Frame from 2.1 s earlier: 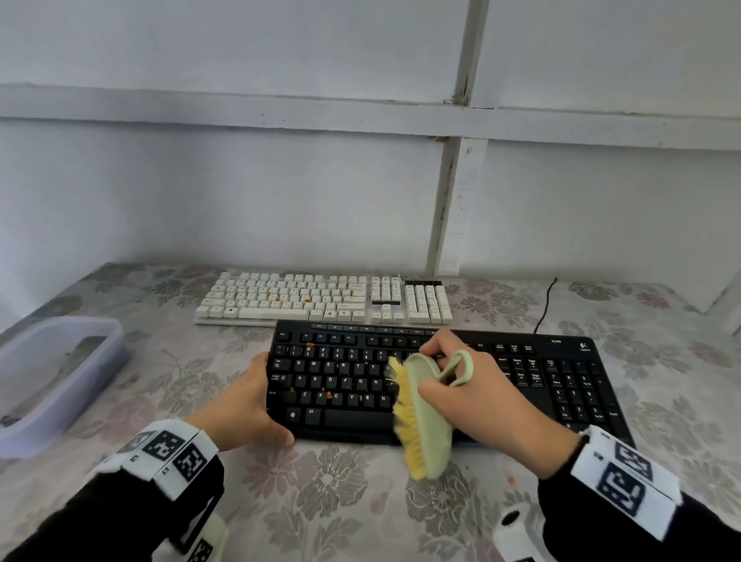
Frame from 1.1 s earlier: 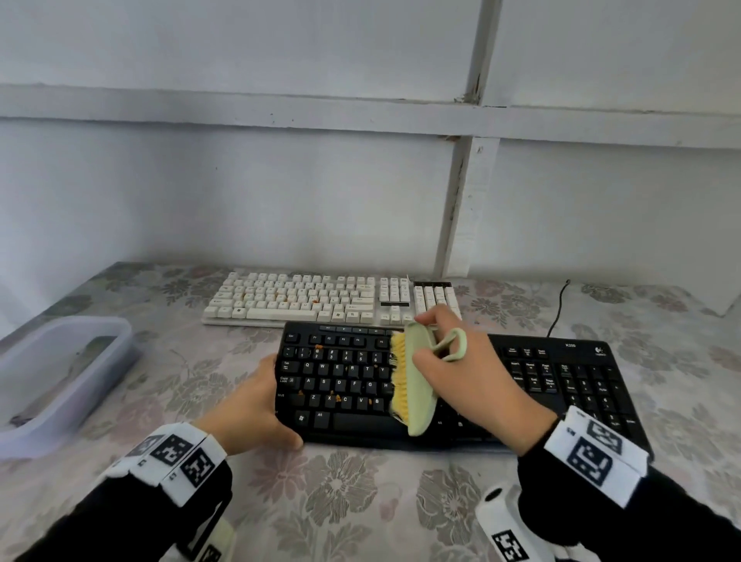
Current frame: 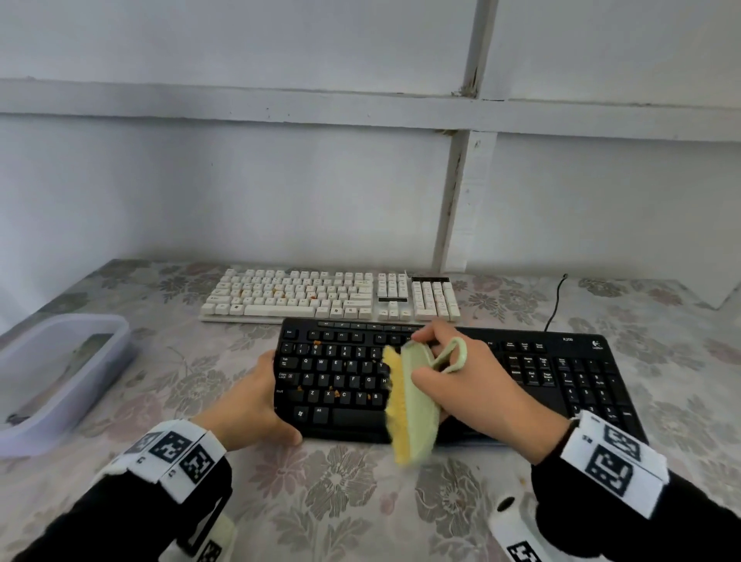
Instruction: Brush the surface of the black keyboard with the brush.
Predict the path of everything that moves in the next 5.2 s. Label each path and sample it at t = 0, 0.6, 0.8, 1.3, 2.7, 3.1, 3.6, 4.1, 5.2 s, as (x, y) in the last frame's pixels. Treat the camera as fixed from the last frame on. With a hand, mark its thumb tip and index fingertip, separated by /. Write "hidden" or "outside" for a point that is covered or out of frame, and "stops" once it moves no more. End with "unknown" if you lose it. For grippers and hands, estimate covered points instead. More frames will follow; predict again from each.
pale green brush with yellow bristles: (413, 402) (396, 374) (401, 414) (389, 386) (375, 408) (374, 391) (366, 389) (363, 346) (358, 394)
right hand: (414, 366)/(406, 344) (401, 347)/(394, 322) (401, 378)/(390, 355) (388, 376)/(386, 337) (378, 384)/(369, 350) (380, 375)/(371, 339) (372, 371)/(366, 338) (372, 325)/(365, 293) (367, 367)/(360, 335)

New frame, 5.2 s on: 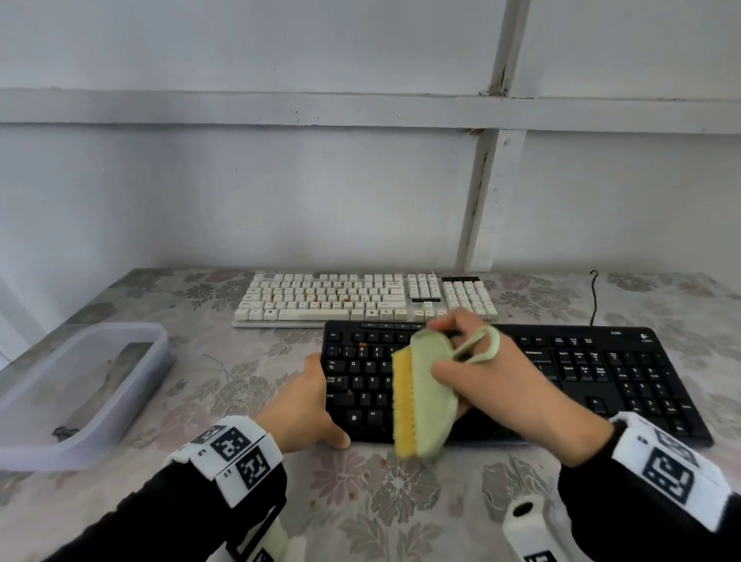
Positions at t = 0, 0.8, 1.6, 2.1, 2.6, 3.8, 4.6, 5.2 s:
pale green brush with yellow bristles: (425, 393) (398, 349) (403, 396) (402, 407) (376, 379) (378, 404) (363, 337) (374, 412)
right hand: (433, 365)/(422, 333) (405, 327)/(400, 297) (403, 363)/(397, 336) (403, 368)/(390, 343) (378, 354)/(371, 324) (380, 368)/(366, 339) (368, 320)/(360, 288) (372, 382)/(347, 350)

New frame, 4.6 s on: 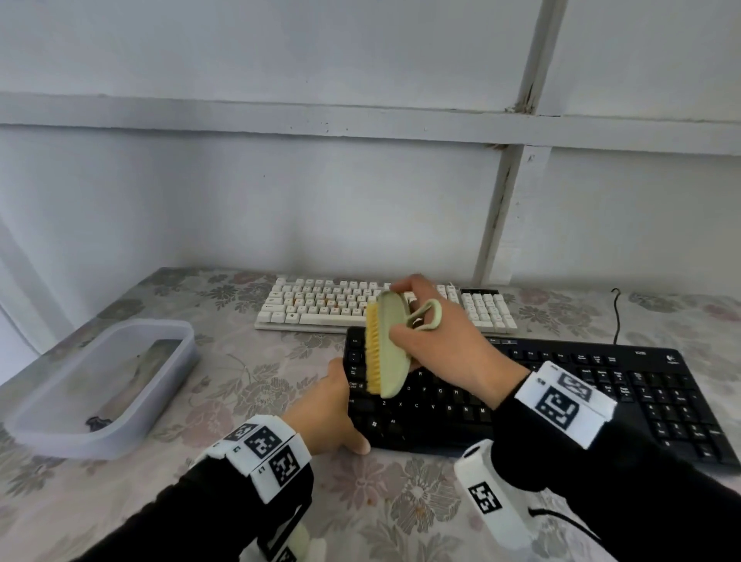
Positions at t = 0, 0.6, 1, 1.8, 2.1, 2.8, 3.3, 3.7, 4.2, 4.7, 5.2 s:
pale green brush with yellow bristles: (389, 344) (399, 418) (458, 314) (409, 318) (399, 322) (439, 312) (503, 314) (532, 323) (557, 319) (377, 333) (408, 338)
right hand: (395, 328)/(387, 296) (397, 389)/(373, 356) (464, 298)/(459, 278) (416, 298)/(415, 301) (398, 300)/(395, 306) (443, 292)/(443, 302) (517, 290)/(513, 297) (545, 303)/(543, 308) (563, 303)/(565, 307) (377, 315)/(379, 319) (409, 319)/(410, 320)

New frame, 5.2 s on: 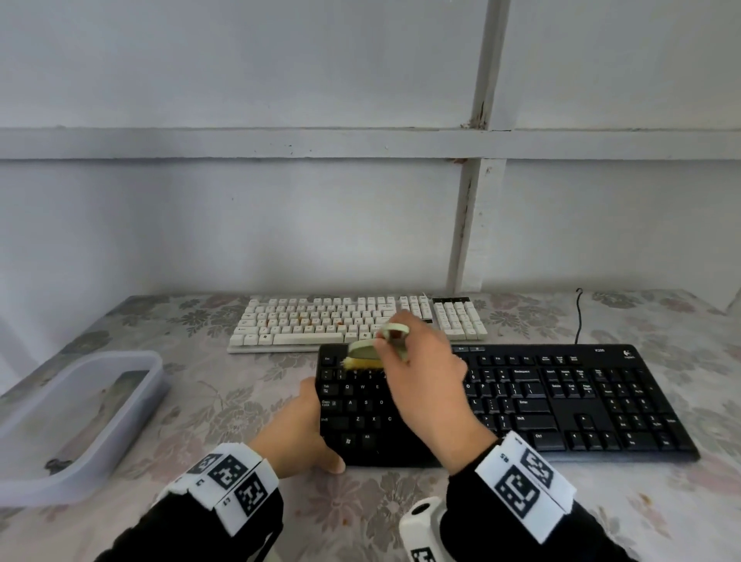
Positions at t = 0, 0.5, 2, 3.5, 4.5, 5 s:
pale green brush with yellow bristles: (374, 352) (432, 341) (557, 355) (340, 373) (408, 371) (493, 370)
right hand: (373, 333)/(374, 334) (434, 319)/(433, 328) (569, 338)/(571, 342) (339, 355)/(340, 351) (413, 353)/(414, 362) (504, 355)/(504, 360)

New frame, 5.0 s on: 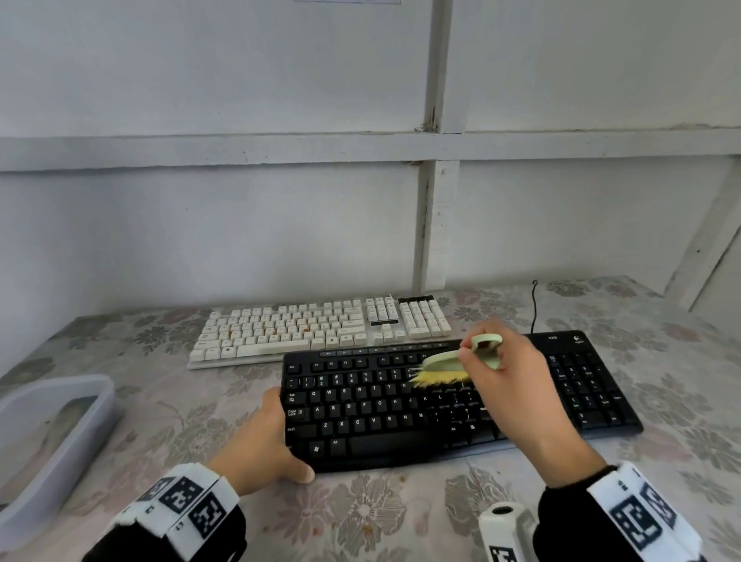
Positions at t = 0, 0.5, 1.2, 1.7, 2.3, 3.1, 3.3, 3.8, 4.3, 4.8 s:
pale green brush with yellow bristles: (452, 365) (462, 353) (527, 358) (562, 357) (599, 352) (313, 390) (306, 395) (313, 397) (366, 391) (450, 382)
right hand: (461, 349)/(461, 354) (469, 335)/(470, 341) (540, 345)/(545, 352) (576, 348)/(579, 351) (621, 339)/(621, 334) (315, 372)/(310, 372) (308, 377)/(304, 375) (317, 378)/(311, 378) (372, 374)/(364, 377) (457, 371)/(453, 376)

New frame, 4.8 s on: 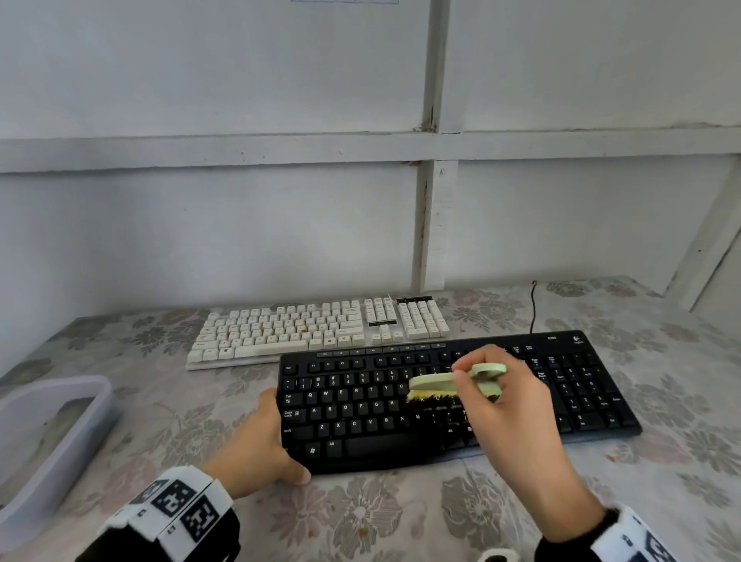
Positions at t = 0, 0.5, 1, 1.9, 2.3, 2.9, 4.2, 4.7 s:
pale green brush with yellow bristles: (447, 384) (423, 392) (482, 386) (565, 365) (596, 374) (628, 370) (314, 409) (375, 395)
left hand: (311, 476)/(293, 392) (314, 477)/(293, 392) (313, 480)/(294, 380) (312, 478)/(291, 375) stops
right hand: (453, 373)/(450, 377) (435, 382)/(435, 391) (495, 376)/(496, 384) (578, 355)/(578, 358) (615, 366)/(616, 360) (649, 354)/(647, 357) (320, 402)/(314, 407) (380, 388)/(373, 375)

